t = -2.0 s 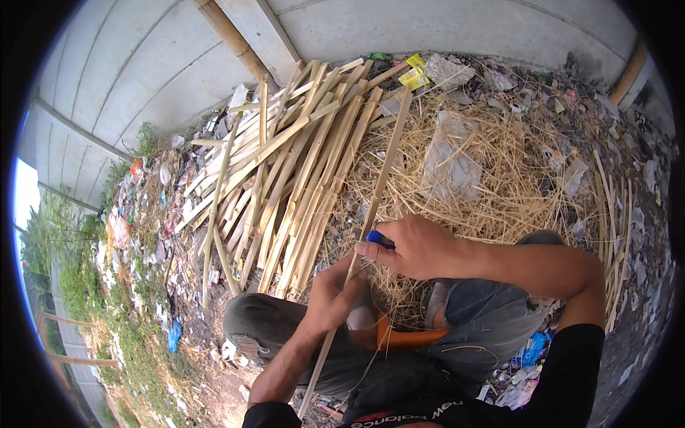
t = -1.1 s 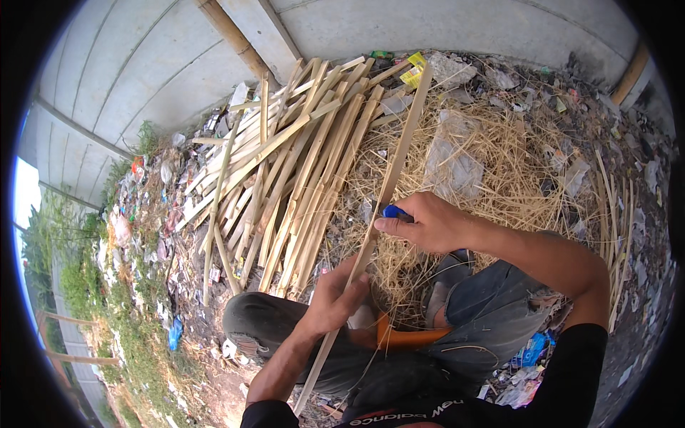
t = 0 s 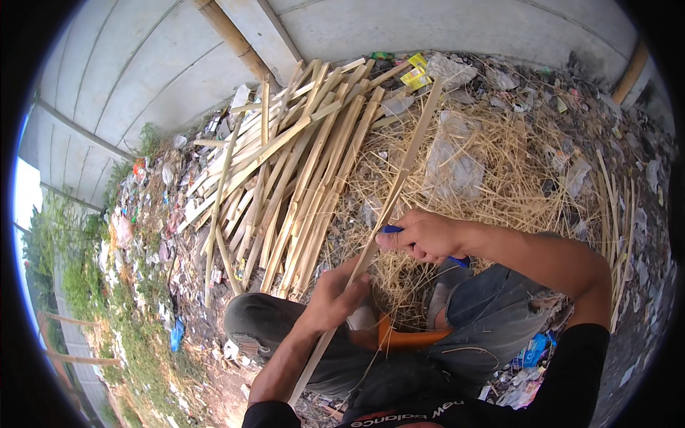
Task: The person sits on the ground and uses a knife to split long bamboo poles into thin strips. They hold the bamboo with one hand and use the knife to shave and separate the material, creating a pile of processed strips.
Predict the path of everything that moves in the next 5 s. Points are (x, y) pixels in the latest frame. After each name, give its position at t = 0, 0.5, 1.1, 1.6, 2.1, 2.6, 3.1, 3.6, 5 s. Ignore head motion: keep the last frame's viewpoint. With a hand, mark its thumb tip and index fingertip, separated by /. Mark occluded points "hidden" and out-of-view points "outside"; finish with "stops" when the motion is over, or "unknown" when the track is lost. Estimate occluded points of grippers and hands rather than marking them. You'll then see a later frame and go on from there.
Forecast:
long flat bamboo strip: (372, 244) (372, 246) (370, 241) (362, 236) (253, 241) (123, 263) (98, 263) (374, 254) (379, 247)
blue utility knife: (398, 230) (395, 235) (397, 228) (405, 222) (450, 218) (536, 163) (529, 156) (454, 183) (401, 197)
left hand: (368, 275)/(374, 268) (369, 275)/(375, 270) (366, 280)/(374, 261) (361, 261)/(358, 243) (247, 238)/(262, 235) (96, 214)/(97, 205) (94, 244)/(104, 228) (362, 290)/(377, 288) (370, 284)/(379, 302)
right hand: (376, 238)/(405, 258) (374, 243)/(401, 258) (374, 244)/(404, 244) (369, 223)/(376, 234) (418, 232)/(438, 238) (514, 144)/(534, 157) (507, 125)/(511, 137) (451, 214)/(455, 175) (393, 200)/(411, 215)

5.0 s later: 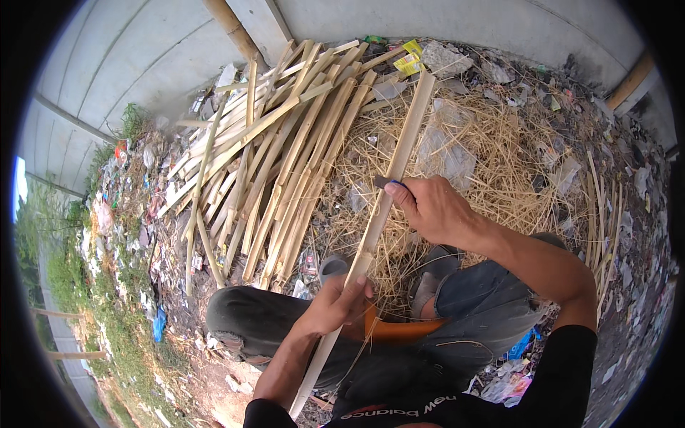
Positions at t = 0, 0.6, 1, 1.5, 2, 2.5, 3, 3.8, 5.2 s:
blue utility knife: (397, 186) (383, 231) (382, 236) (386, 196) (383, 216) (388, 201) (439, 126) (397, 195) (406, 173)
left hand: (360, 276)/(369, 295) (359, 276)/(365, 294) (359, 275)/(366, 293) (358, 272)/(366, 280) (356, 272)/(365, 296) (355, 275)/(363, 298) (368, 286)/(368, 286) (354, 282)/(352, 255) (355, 281)/(351, 250)
right hand: (389, 189)/(406, 205) (366, 232)/(393, 253) (362, 243)/(392, 258) (390, 197)/(405, 208) (375, 226)/(394, 216) (380, 207)/(411, 209) (424, 129)/(445, 153) (388, 196)/(417, 206) (388, 195)/(421, 207)

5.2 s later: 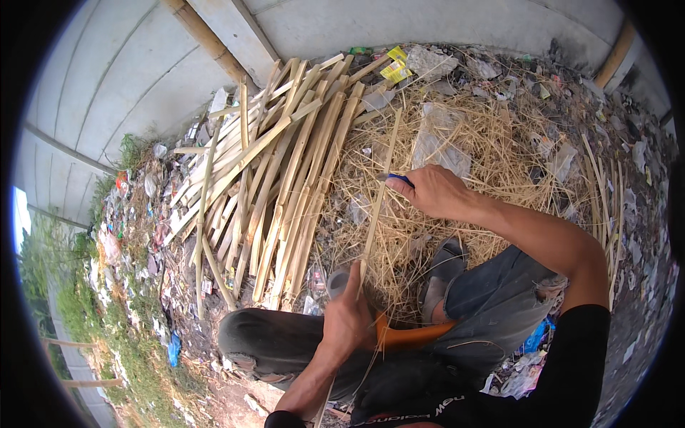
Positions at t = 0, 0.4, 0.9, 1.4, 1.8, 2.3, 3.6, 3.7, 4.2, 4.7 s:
long flat bamboo strip: (365, 257) (365, 255) (384, 258) (372, 255) (373, 252) (371, 254) (349, 197) (390, 206) (422, 199) (367, 189)
blue utility knife: (400, 180) (387, 234) (448, 112) (403, 205) (398, 204) (404, 173) (422, 182) (441, 163) (466, 114) (386, 249)
left hand: (361, 291)/(354, 261) (362, 294)/(355, 262) (374, 304)/(372, 277) (366, 296)/(360, 269) (365, 290)/(370, 274) (363, 293)/(371, 283) (268, 274)/(283, 228) (317, 271)/(336, 228) (386, 316)/(370, 283) (363, 252)/(375, 244)
right hand: (384, 203)/(419, 212) (378, 240)/(412, 240) (441, 108)/(441, 139) (376, 214)/(385, 226) (382, 212)/(400, 221) (389, 192)/(420, 201) (388, 198)/(385, 175) (402, 168)/(396, 173) (434, 111)/(437, 124) (381, 256)/(403, 245)

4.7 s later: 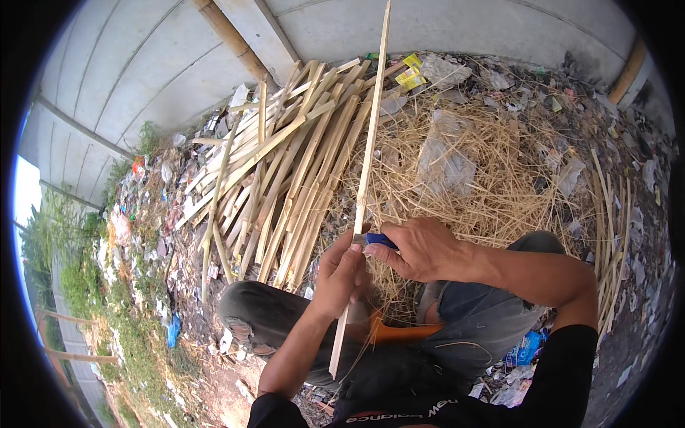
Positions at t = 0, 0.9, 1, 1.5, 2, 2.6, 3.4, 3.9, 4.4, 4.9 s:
long flat bamboo strip: (365, 184) (372, 174) (368, 174) (381, 183) (375, 182) (408, 186) (422, 229) (391, 222) (415, 228) (439, 247)
blue utility knife: (379, 241) (385, 212) (383, 206) (403, 160) (384, 235) (432, 200) (543, 124) (417, 226) (445, 187) (499, 143)
left hand: (357, 242)/(370, 237) (363, 252)/(362, 229) (362, 248)/(359, 225) (366, 267)/(362, 242) (361, 277)/(364, 253) (395, 279)/(375, 249) (379, 328)/(369, 295) (393, 264)/(387, 260) (403, 286)/(398, 278) (398, 333)/(393, 325)
right hand: (372, 246)/(396, 240) (377, 225)/(405, 219) (374, 218)/(399, 215) (389, 168)/(413, 182) (376, 247)/(401, 238) (427, 211)/(444, 212) (535, 123)/(534, 131) (408, 235)/(418, 232) (434, 193)/(450, 202) (496, 138)/(501, 158)

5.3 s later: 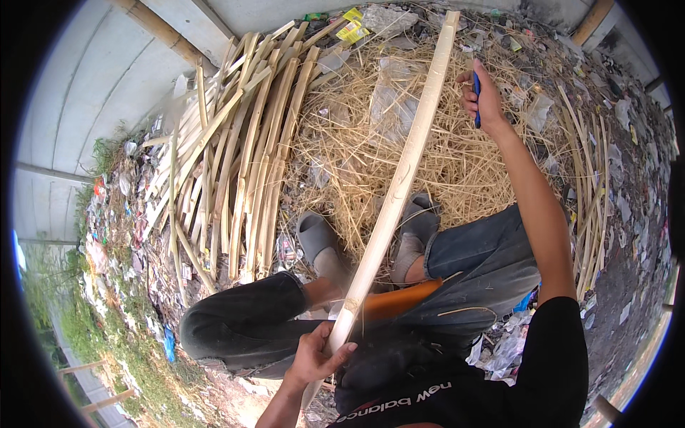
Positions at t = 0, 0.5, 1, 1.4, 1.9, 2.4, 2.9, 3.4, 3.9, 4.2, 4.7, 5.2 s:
long flat bamboo strip: (391, 212) (369, 186) (341, 222) (332, 213) (379, 203) (376, 185) (342, 187) (343, 186) (370, 184) (353, 189) (422, 202) (386, 185)
blue utility knife: (476, 92) (398, 139) (362, 241) (355, 223) (429, 110) (397, 137) (365, 192) (358, 226) (402, 136) (372, 206) (514, 93) (444, 111)
left hand: (353, 346)/(342, 335) (362, 266)/(347, 241) (348, 262)/(333, 221) (342, 261)/(322, 224) (363, 281)/(353, 238) (367, 272)/(353, 240) (349, 259)/(328, 232) (346, 259)/(326, 231) (357, 273)/(339, 245) (349, 271)/(331, 245) (370, 306)/(368, 275) (358, 292)/(351, 259)
right hand: (473, 63)/(455, 82) (377, 147)/(394, 167) (357, 254)/(375, 254) (349, 228)/(374, 222) (412, 106)/(416, 130) (389, 143)/(400, 158) (359, 201)/(382, 200) (354, 237)/(374, 230) (394, 140)/(411, 156) (364, 218)/(383, 209) (507, 77)/(501, 96) (434, 98)/(426, 108)

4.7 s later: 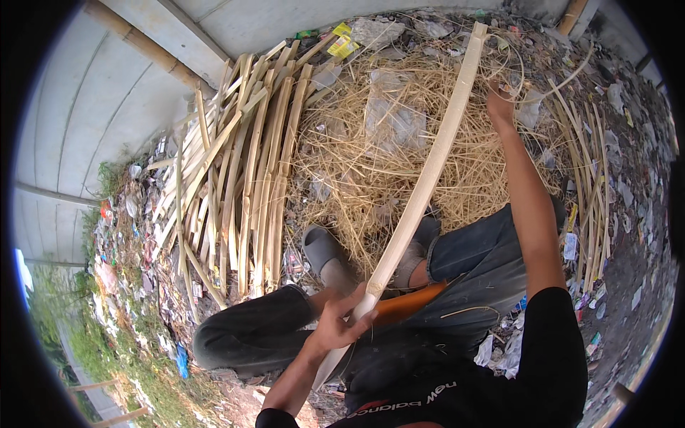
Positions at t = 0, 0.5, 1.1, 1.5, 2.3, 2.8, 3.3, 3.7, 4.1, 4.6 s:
long flat bamboo strip: (415, 209) (380, 195) (356, 217) (335, 225) (343, 232) (394, 231) (355, 222) (375, 204) (359, 198) (351, 210)
blue utility knife: (500, 91) (430, 118) (380, 180) (355, 253) (373, 174) (478, 102) (381, 163) (414, 120) (387, 161) (372, 166)
left hand: (373, 311)/(369, 282) (361, 299)/(352, 268) (357, 279)/(353, 253) (340, 267)/(335, 246) (346, 281)/(348, 270) (369, 301)/(373, 281) (360, 287)/(352, 261) (362, 290)/(356, 264) (354, 285)/(344, 263) (342, 284)/(346, 258)
right hand: (491, 76)/(487, 96) (418, 107)/(412, 117) (361, 207)/(384, 202) (349, 264)/(373, 256) (366, 182)/(386, 184) (480, 80)/(474, 100) (363, 174)/(368, 183) (400, 120)/(409, 123) (378, 162)/(389, 166) (363, 166)/(378, 181)

